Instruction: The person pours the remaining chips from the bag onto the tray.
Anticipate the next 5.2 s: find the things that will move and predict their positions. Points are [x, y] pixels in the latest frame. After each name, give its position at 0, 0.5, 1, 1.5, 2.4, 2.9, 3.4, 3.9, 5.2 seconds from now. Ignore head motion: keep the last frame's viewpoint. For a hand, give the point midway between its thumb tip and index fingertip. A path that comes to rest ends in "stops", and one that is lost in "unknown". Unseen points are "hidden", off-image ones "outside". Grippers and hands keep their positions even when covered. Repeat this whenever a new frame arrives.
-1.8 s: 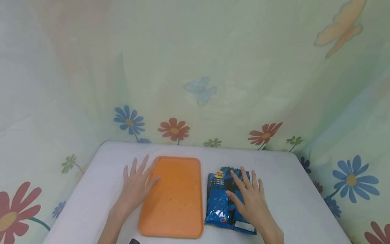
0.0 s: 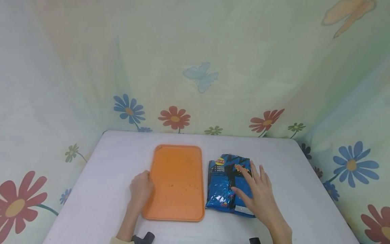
blue chip bag: [230, 185] [230, 185] [230, 185] [231, 184] [230, 183] [231, 182] [236, 177] [234, 169] [218, 159]
right hand: [244, 178] [254, 184] [250, 191] [247, 195] [247, 193] [249, 194] [253, 190] [252, 184] [240, 177]

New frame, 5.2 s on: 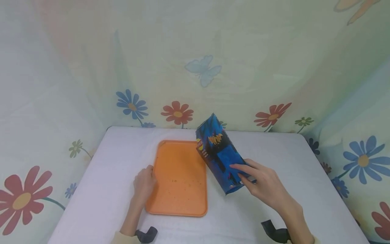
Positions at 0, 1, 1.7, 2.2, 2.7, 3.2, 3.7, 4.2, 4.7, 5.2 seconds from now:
blue chip bag: [221, 155] [210, 159] [208, 163] [206, 165] [204, 164] [206, 168] stops
right hand: [243, 174] [233, 171] [228, 173] [226, 176] stops

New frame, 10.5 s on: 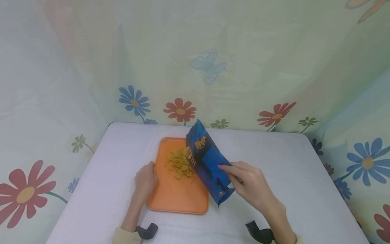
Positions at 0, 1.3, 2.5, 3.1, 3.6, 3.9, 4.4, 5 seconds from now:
blue chip bag: [210, 163] [247, 163] [262, 167] [256, 166] [247, 163] [242, 165] [237, 170] [243, 175]
right hand: [232, 172] [268, 171] [280, 174] [264, 177] [251, 181] [244, 182] [234, 186] [234, 194]

